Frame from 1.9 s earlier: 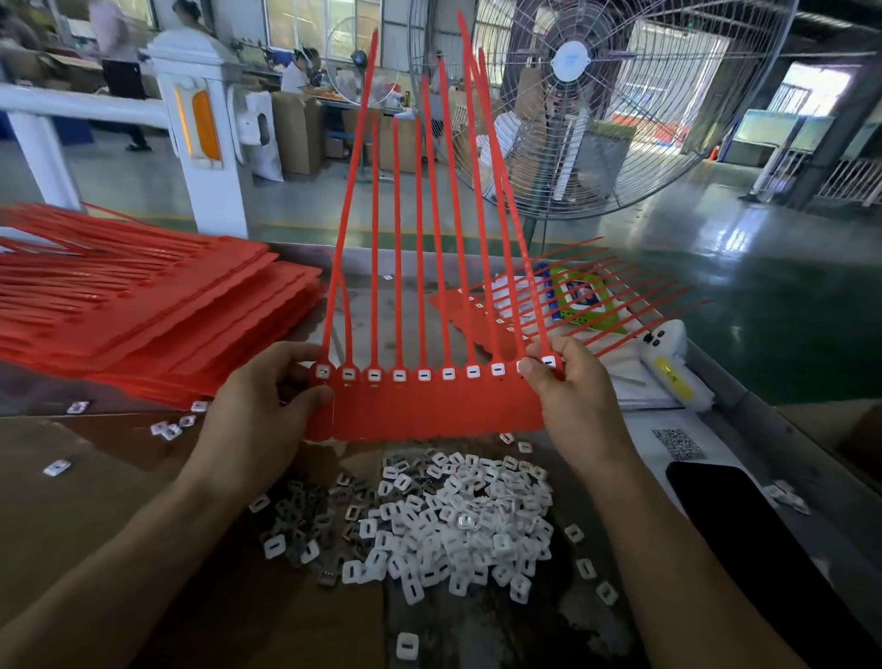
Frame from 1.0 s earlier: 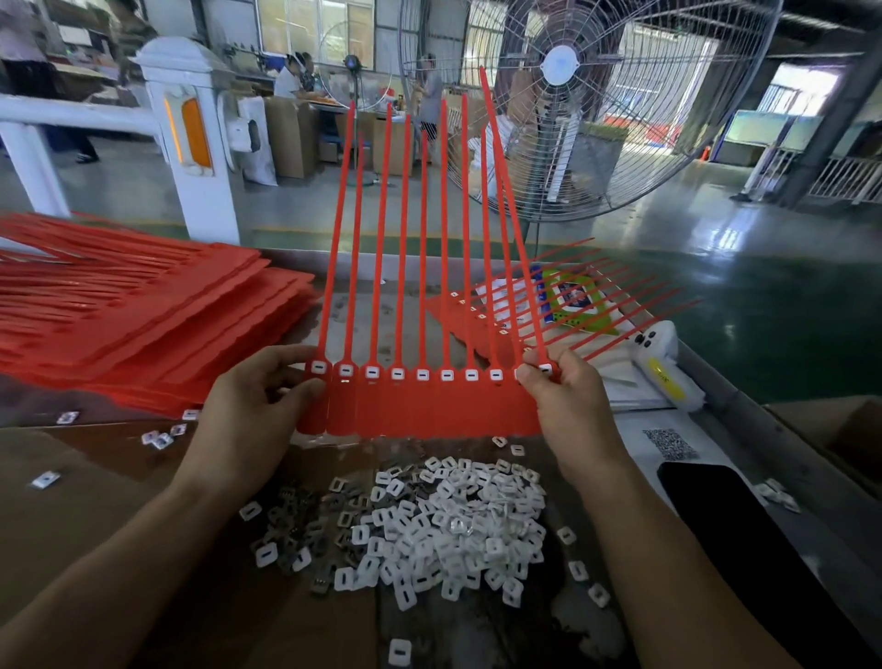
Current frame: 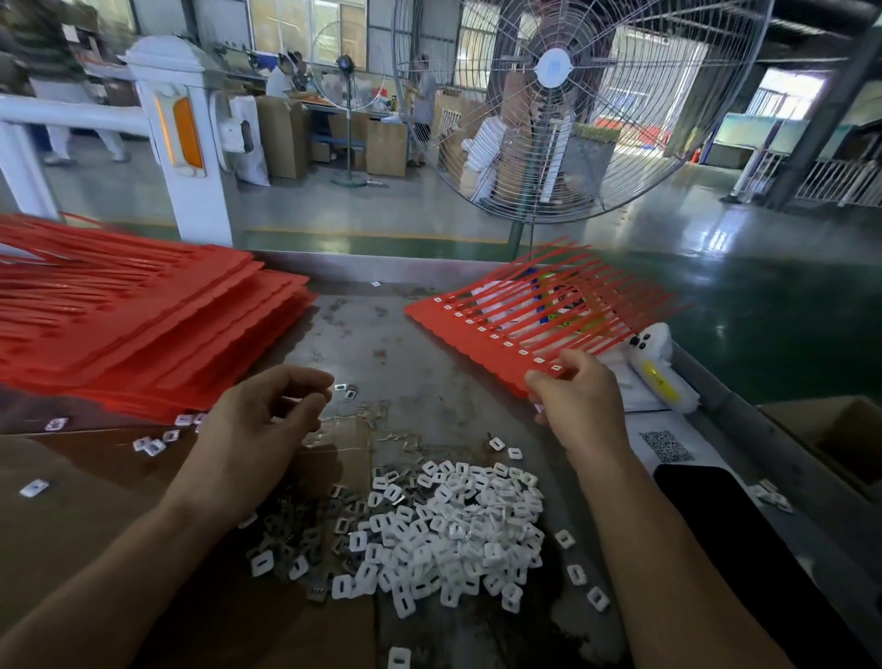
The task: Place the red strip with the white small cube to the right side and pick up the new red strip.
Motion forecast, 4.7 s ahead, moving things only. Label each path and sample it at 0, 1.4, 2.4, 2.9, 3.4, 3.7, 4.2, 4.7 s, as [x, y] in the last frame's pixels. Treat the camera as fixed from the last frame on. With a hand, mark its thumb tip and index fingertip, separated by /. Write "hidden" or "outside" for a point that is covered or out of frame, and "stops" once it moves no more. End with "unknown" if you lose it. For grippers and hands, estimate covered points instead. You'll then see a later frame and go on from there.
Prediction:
plain red seal strip: hidden [259, 331] [310, 351] [382, 362] [521, 332] [541, 320] [532, 322] [454, 342]
left hand: [321, 395]/[334, 382] [196, 368]/[225, 367] [325, 382]/[371, 379] [335, 376]/[383, 394] [205, 359]/[250, 357] [191, 345]/[261, 354] [269, 347]/[303, 346] [304, 344]/[334, 349]
right hand: [534, 370]/[552, 344] [477, 385]/[474, 394] [415, 366]/[400, 340] [427, 337]/[420, 319] [591, 316]/[597, 286] [619, 307]/[629, 277] [601, 311]/[619, 273] [513, 334]/[537, 282]

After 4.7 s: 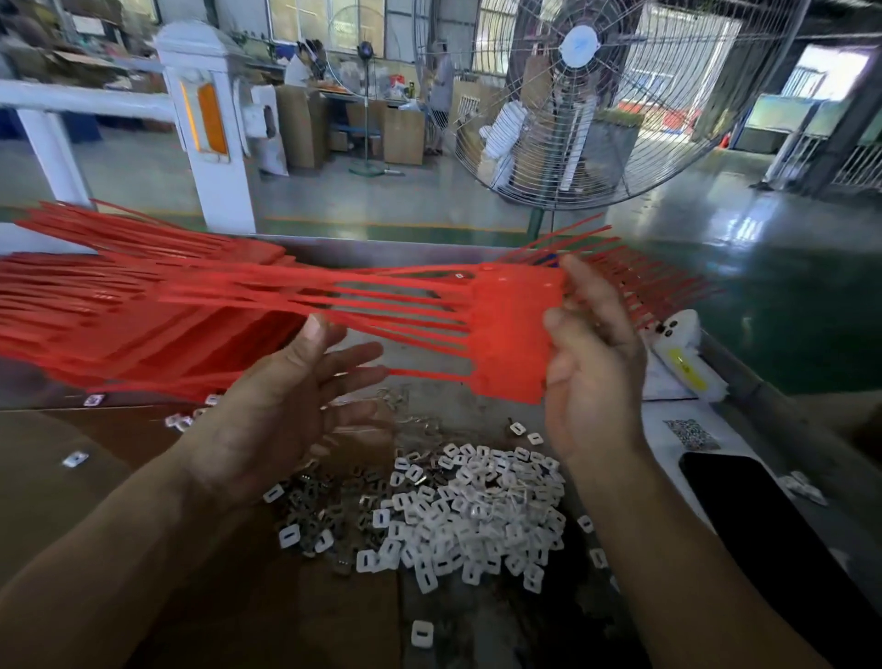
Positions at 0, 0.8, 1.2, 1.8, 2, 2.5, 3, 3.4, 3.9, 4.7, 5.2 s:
plain red seal strip: [477, 326] [412, 373] [428, 396] [449, 385] [459, 373] [442, 365] [432, 349] [425, 347] [424, 346] [419, 388] [418, 394]
left hand: [331, 322]/[358, 331] [330, 344]/[358, 322] [343, 354]/[375, 324] [340, 343]/[369, 332] [351, 348]/[371, 335] [380, 385]/[363, 340] [336, 367]/[330, 293] [327, 353]/[288, 287] [326, 352]/[311, 290] [332, 377]/[330, 319] [328, 409]/[337, 365]
right hand: [537, 317]/[564, 264] [511, 314]/[486, 338] [484, 366]/[482, 376] [499, 346]/[495, 357] [525, 328]/[522, 325] [573, 331]/[572, 334] [554, 345]/[557, 337] [545, 353]/[552, 331] [549, 354]/[554, 320] [529, 372]/[525, 345] [518, 397]/[523, 377]

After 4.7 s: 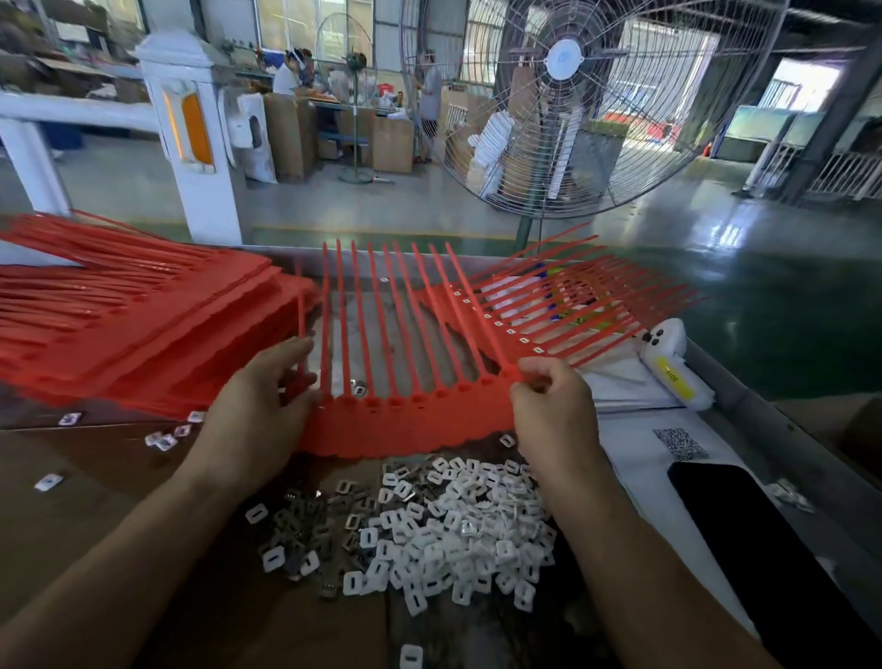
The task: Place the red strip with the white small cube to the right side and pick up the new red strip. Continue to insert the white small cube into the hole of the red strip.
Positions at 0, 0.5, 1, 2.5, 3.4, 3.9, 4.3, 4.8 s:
plain red seal strip: [408, 400] [407, 405] [405, 414] [401, 414] [397, 411] [395, 386] stops
small metal insert: hidden hidden hidden hidden [403, 428] [390, 414] [391, 411] [379, 410]
left hand: [319, 391]/[317, 331] [315, 423]/[324, 378] [313, 427]/[328, 390] [326, 431]/[334, 402] [340, 426]/[337, 388] [384, 427]/[390, 417] [383, 418]/[390, 413] [396, 419]/[399, 404]
right hand: [519, 383]/[514, 355] [508, 407]/[512, 387] [498, 419]/[511, 397] [409, 476]/[406, 473] [404, 434]/[406, 435] [386, 416]/[379, 415] [391, 420]/[388, 423] [395, 411]/[393, 418]

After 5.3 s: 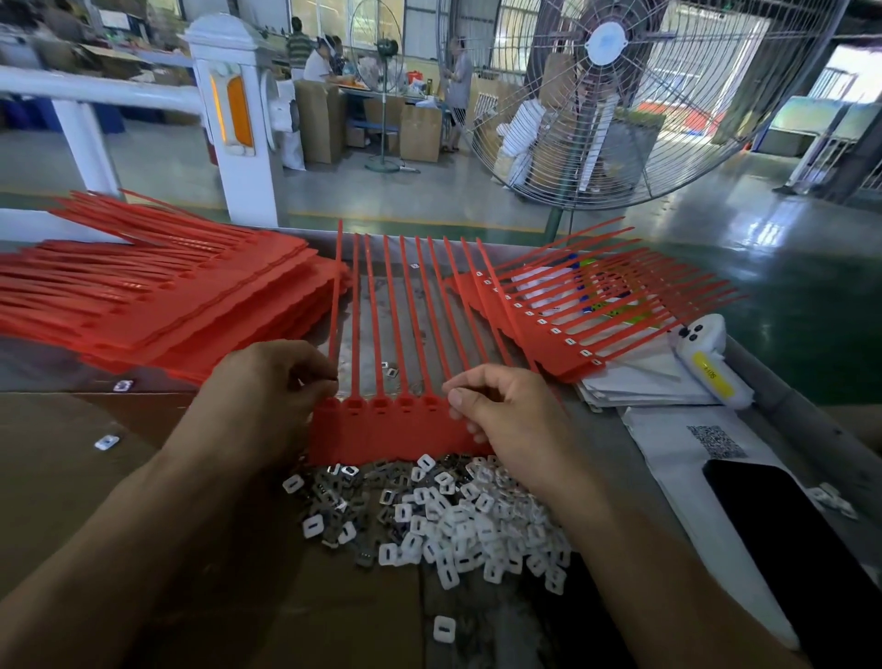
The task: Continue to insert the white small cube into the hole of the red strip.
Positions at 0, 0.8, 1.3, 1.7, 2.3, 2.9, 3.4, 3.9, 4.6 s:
plain red seal strip: [427, 396] [423, 398] [426, 400] [428, 399] [428, 400] [425, 399] [417, 387] [417, 387] [401, 401]
small metal insert: [446, 393] [444, 395] [450, 396] [454, 396] [452, 399] [446, 396] [442, 389] [398, 388] [364, 404]
left hand: [332, 385]/[338, 380] [320, 407]/[334, 399] [323, 398]/[336, 398] [340, 394]/[341, 396] [337, 388]/[341, 390] [339, 386]/[342, 388] [351, 375]/[354, 379] [390, 407]/[397, 385] [361, 397]/[366, 391]
right hand: [454, 389]/[444, 390] [451, 392]/[442, 392] [461, 396]/[442, 387] [464, 394]/[448, 387] [459, 395]/[446, 387] [447, 395]/[447, 395] [451, 387]/[438, 393] [404, 379]/[395, 396] [416, 381]/[406, 388]

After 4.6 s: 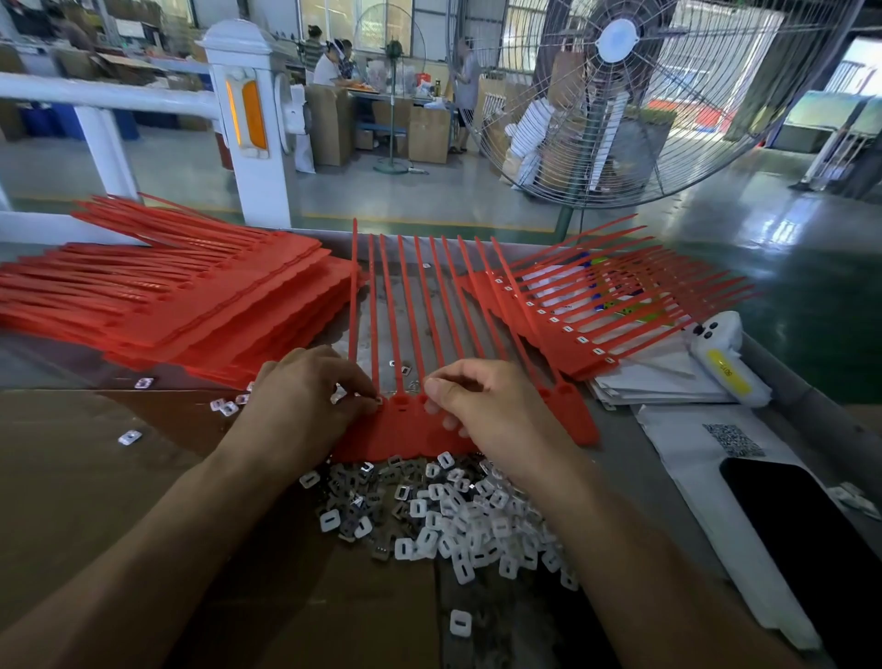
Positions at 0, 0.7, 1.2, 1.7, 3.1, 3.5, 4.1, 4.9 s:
plain red seal strip: [418, 395] [419, 384] [441, 386] [434, 364] [429, 394] [428, 398] [433, 393] [433, 363]
small metal insert: hidden hidden [410, 469] [414, 400] [403, 397] stops
small metal insert: hidden hidden hidden hidden hidden hidden [413, 466] [428, 394]
left hand: [376, 393]/[381, 387] [370, 397]/[386, 391] [369, 398]/[389, 394] [395, 396]/[408, 383] [403, 390]/[400, 388] [384, 389]/[404, 385] [368, 390]/[404, 388] [426, 392]/[424, 410]
right hand: [431, 376]/[420, 383] [418, 399]/[413, 402] [406, 471]/[407, 465] [422, 403]/[419, 410] [440, 371]/[437, 365] [438, 378]/[433, 378] [411, 464]/[413, 464] [422, 403]/[430, 404]

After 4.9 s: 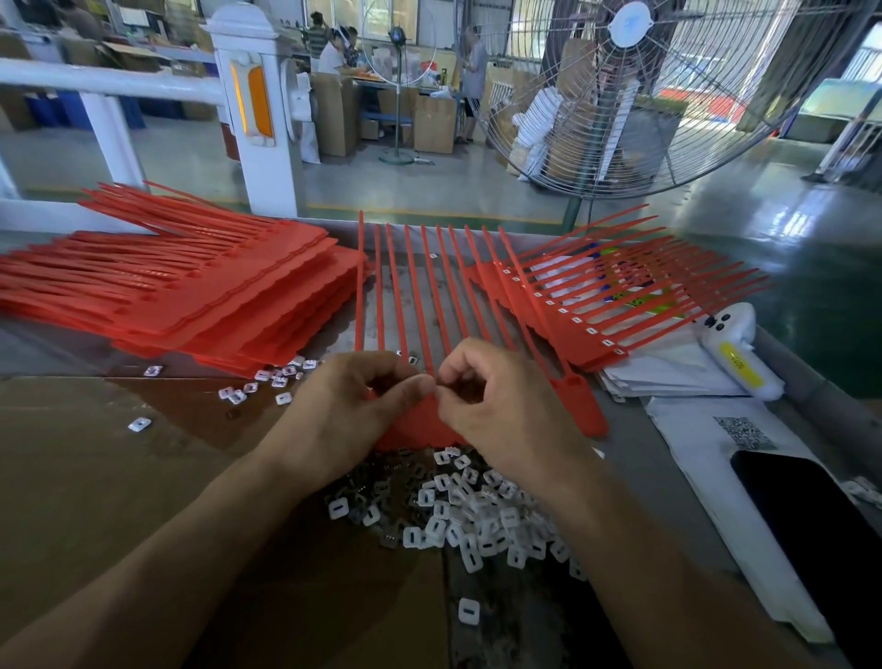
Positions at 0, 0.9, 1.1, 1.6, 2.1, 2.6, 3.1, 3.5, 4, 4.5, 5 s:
plain red seal strip: [441, 352] [441, 352] [434, 386] [424, 386] [429, 387] [431, 379] [438, 372] [437, 376] [433, 368] [434, 358] [434, 358]
small metal insert: [436, 382] [425, 367] [447, 381] [430, 388] [432, 391] hidden hidden hidden hidden hidden hidden
small metal insert: hidden hidden hidden hidden hidden [398, 449] [395, 449] [395, 455] [408, 410] [423, 383] [418, 387]
left hand: [434, 380]/[432, 398] [405, 358]/[409, 373] [382, 369]/[384, 357] [387, 388]/[372, 363] [384, 386]/[372, 362] [385, 385]/[374, 363] [386, 385]/[374, 366] [385, 386]/[374, 367] [386, 386]/[376, 368] [420, 381]/[424, 389] [404, 376]/[418, 388]
right hand: [429, 392]/[438, 393] [429, 374]/[427, 362] [445, 380]/[444, 372] [431, 381]/[429, 376] [452, 390]/[433, 377] [403, 443]/[397, 433] [399, 443]/[388, 440] [398, 453]/[396, 451] [413, 404]/[411, 416] [422, 381]/[419, 394] [426, 373]/[419, 389]

